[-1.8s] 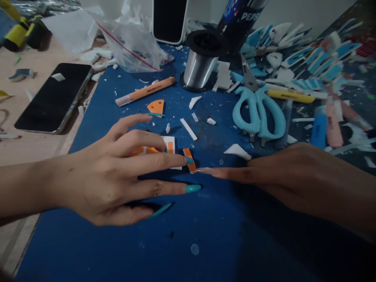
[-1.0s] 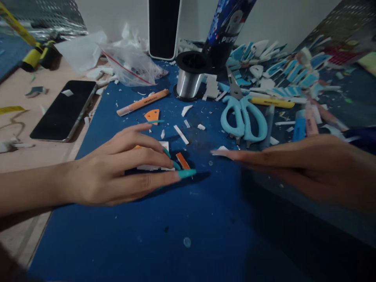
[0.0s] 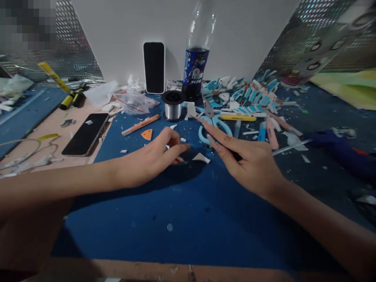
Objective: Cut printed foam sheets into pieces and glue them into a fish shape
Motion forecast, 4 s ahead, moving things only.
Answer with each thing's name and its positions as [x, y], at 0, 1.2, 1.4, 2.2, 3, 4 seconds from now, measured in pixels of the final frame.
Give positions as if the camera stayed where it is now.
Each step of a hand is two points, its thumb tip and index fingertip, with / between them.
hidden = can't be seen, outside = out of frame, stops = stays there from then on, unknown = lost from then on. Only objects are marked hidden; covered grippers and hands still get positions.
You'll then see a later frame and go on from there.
green-handled knife: [226, 148] [174, 158] [168, 158] [166, 164] stops
left hand: [177, 155]/[190, 148] [150, 164]/[156, 169] [150, 160]/[159, 163] [148, 163]/[157, 165] stops
right hand: [216, 145]/[202, 125] [184, 163]/[169, 149] [184, 164]/[166, 148] [188, 165]/[164, 151] [186, 164]/[170, 159] [183, 166]/[166, 155]

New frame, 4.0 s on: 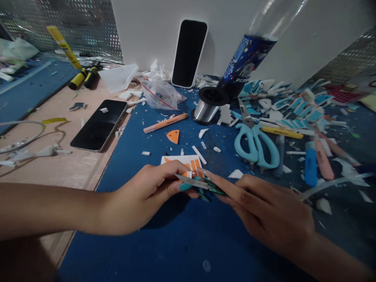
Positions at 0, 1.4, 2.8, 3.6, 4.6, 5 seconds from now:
small orange foam strip: [186, 175] [188, 178] [191, 180] [189, 183] [194, 202] [201, 204]
green-handled knife: [204, 185] [200, 187] [202, 186] [199, 189] [251, 168] [224, 169]
left hand: [184, 181]/[197, 186] [184, 183]/[196, 190] [188, 185]/[204, 183] [186, 185]/[188, 191] [187, 201]/[191, 181] [192, 202]/[205, 190]
right hand: [227, 190]/[206, 173] [226, 189]/[204, 174] [228, 189]/[206, 172] [226, 190]/[204, 175] [217, 189]/[220, 193] [212, 183]/[221, 206]

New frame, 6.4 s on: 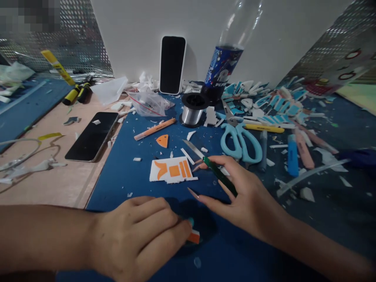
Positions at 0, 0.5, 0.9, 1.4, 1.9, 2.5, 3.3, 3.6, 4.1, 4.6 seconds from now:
small orange foam strip: [193, 237] [188, 221] [181, 188] [176, 155] stops
orange triangular foam fish head: [163, 141] [163, 141] [163, 141] hidden hidden [161, 192] [164, 182] [151, 157] [156, 178] [162, 190]
white foam sheet with orange print: [172, 170] [188, 151] [205, 139] [198, 138] stops
green-handled knife: [209, 163] [227, 151] [237, 139] [220, 161] [230, 179] [245, 199] stops
left hand: [179, 231]/[189, 223] [177, 216]/[184, 208] [177, 186]/[176, 184] [188, 175]/[173, 147] [171, 135]/[171, 126] [163, 184]/[154, 178] [172, 199]/[158, 180] [154, 143]/[144, 171] [165, 179]/[145, 183] [169, 205]/[157, 185]
right hand: [200, 190]/[203, 163] [212, 170]/[218, 156] [218, 158]/[233, 142] [220, 164]/[226, 164] [223, 158]/[228, 156] [182, 175]/[199, 160] [176, 141]/[186, 149] [179, 134]/[189, 140] [178, 138]/[189, 144] [177, 141]/[189, 148]

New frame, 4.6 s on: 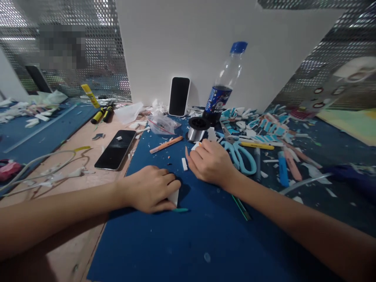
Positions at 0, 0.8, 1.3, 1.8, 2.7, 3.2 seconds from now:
spool of clear line: [197, 129] [197, 129] [201, 127] [201, 111] [211, 101] [276, 52]
left hand: [181, 210]/[170, 193] [178, 205]/[173, 187] [208, 132]/[197, 112] [208, 101]/[206, 98] [202, 82]/[199, 87] [229, 112]/[215, 123]
right hand: [187, 156]/[196, 162] [205, 164]/[211, 167] unknown

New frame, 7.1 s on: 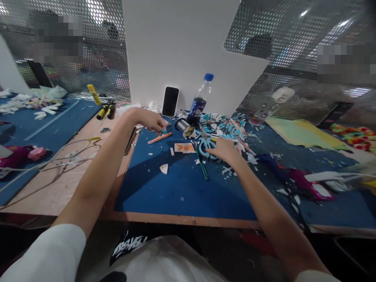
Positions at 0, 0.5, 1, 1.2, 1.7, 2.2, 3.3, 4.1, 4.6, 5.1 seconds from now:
light blue scissors: [207, 144] [213, 145] [206, 137] [193, 148] [172, 137] [174, 137] [216, 147] stops
blue hot glue gun: [275, 167] [275, 167] [275, 167] [275, 167] [275, 167] [275, 167] [275, 167] [275, 167] [273, 159] [270, 148]
left hand: [159, 133]/[155, 132] [155, 125]/[151, 127] [150, 121]/[146, 124] [145, 120]/[140, 122] [144, 121]/[137, 123] [141, 126]/[134, 124] [178, 148]/[171, 147] [188, 145]/[190, 140] [174, 150]/[166, 156] [171, 150]/[165, 150]
right hand: [207, 148]/[210, 145] [207, 141]/[206, 141] [202, 143]/[194, 144] [194, 143]/[191, 158] [177, 129]/[172, 147] [175, 130]/[173, 143] [214, 143]/[216, 139] [234, 158]/[238, 158] unknown

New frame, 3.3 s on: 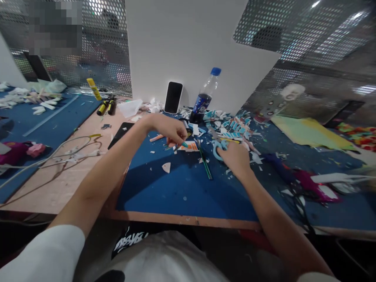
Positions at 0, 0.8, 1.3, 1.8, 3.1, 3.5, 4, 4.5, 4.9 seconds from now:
orange triangular foam fish head: [166, 167] [166, 167] [166, 167] [166, 167] [173, 156] stops
blue hot glue gun: [279, 168] [279, 168] [279, 159] [280, 149] [215, 154] [205, 161] stops
left hand: [182, 147]/[174, 146] [191, 143]/[193, 138] [177, 148]/[168, 154] [174, 148]/[168, 148] [178, 162]/[174, 153] [180, 168]/[171, 158] stops
right hand: [219, 142]/[220, 138] [240, 158]/[243, 158] unknown

